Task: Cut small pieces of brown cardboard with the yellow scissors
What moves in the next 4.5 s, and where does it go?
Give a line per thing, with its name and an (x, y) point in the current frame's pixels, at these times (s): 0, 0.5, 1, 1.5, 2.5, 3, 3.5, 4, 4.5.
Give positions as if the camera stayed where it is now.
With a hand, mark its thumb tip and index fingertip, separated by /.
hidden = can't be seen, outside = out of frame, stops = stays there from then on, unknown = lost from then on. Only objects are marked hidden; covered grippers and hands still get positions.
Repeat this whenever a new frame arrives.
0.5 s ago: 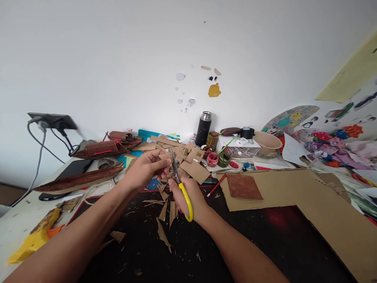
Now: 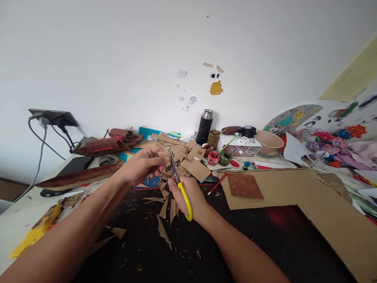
right hand: (169, 180)/(174, 190) (171, 178)/(173, 186) (170, 180)/(173, 183) (171, 181)/(173, 189) (165, 181)/(171, 186) (171, 182)/(173, 190) (171, 180)/(173, 188) (161, 186)/(167, 186) (162, 186)/(166, 183)

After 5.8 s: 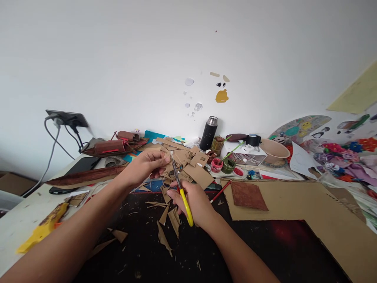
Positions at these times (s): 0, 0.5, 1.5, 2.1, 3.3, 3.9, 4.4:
small brown cardboard piece: (168, 157) (166, 157) (169, 159) (171, 160) (170, 162) (174, 162) (176, 163)
left hand: (174, 159)/(163, 170) (173, 158)/(163, 168) (175, 159)/(164, 169) (175, 161)/(166, 171) (176, 163)/(164, 173) (179, 163)/(170, 177) (181, 165)/(171, 178)
right hand: (165, 193)/(169, 187) (164, 192)/(168, 190) (161, 201)/(168, 191) (167, 188)/(170, 192) (167, 187)/(172, 194) (170, 184)/(173, 192) (173, 184)/(173, 193)

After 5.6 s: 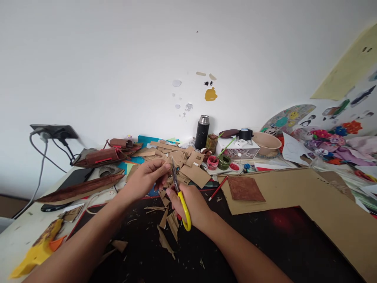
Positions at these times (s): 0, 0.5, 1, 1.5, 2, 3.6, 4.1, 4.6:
right hand: (165, 191)/(167, 195) (159, 199)/(166, 195) (155, 212)/(164, 194) (159, 200)/(166, 195) (164, 191)/(168, 195) unknown

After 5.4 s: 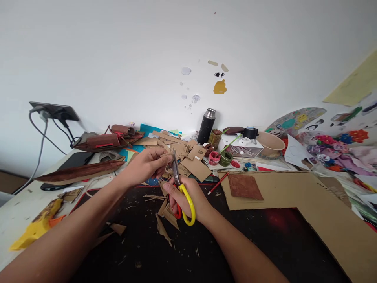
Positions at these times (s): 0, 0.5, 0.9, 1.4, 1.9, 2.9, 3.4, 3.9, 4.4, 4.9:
small brown cardboard piece: (171, 156) (170, 157) (168, 157) (169, 156) (170, 155) (172, 150) (168, 148) (171, 152) stops
left hand: (174, 156)/(164, 168) (173, 157)/(162, 168) (173, 160)/(163, 167) (174, 157)/(163, 168) (175, 158)/(166, 167) (176, 151)/(168, 164) (171, 148)/(167, 159) (173, 152)/(167, 166) stops

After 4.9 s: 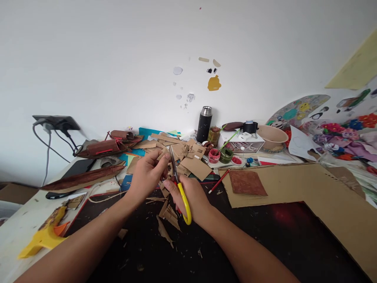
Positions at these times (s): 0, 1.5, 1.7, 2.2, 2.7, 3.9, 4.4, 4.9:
yellow and red handled scissors: (178, 185) (179, 186) (178, 186) (179, 186) hidden (195, 168) (186, 173) (181, 178)
small brown cardboard piece: (168, 154) (168, 155) (168, 155) (168, 156) (170, 154) (178, 167) (163, 148) (160, 146)
left hand: (170, 155)/(165, 167) (169, 155)/(164, 167) (169, 156)/(164, 167) (170, 156)/(164, 167) (173, 154)/(166, 167) (183, 169)/(176, 175) (166, 149)/(161, 156) (165, 145)/(159, 153)

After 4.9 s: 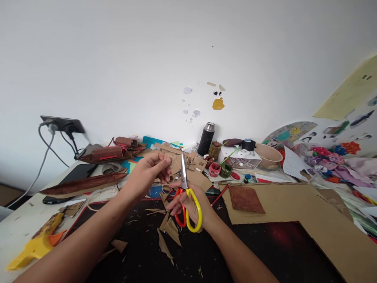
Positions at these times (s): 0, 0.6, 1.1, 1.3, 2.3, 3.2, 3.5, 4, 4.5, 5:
small brown cardboard piece: (170, 158) (170, 158) (172, 162) (173, 162) (177, 167) stops
left hand: (174, 158)/(167, 165) (174, 157)/(167, 167) (176, 160)/(168, 168) (177, 162)/(169, 171) (181, 166)/(173, 178) stops
right hand: (180, 193)/(169, 186) (175, 203)/(164, 188) (172, 191)/(169, 193) (172, 191)/(169, 195) (173, 189)/(173, 195) (171, 191)/(174, 198) stops

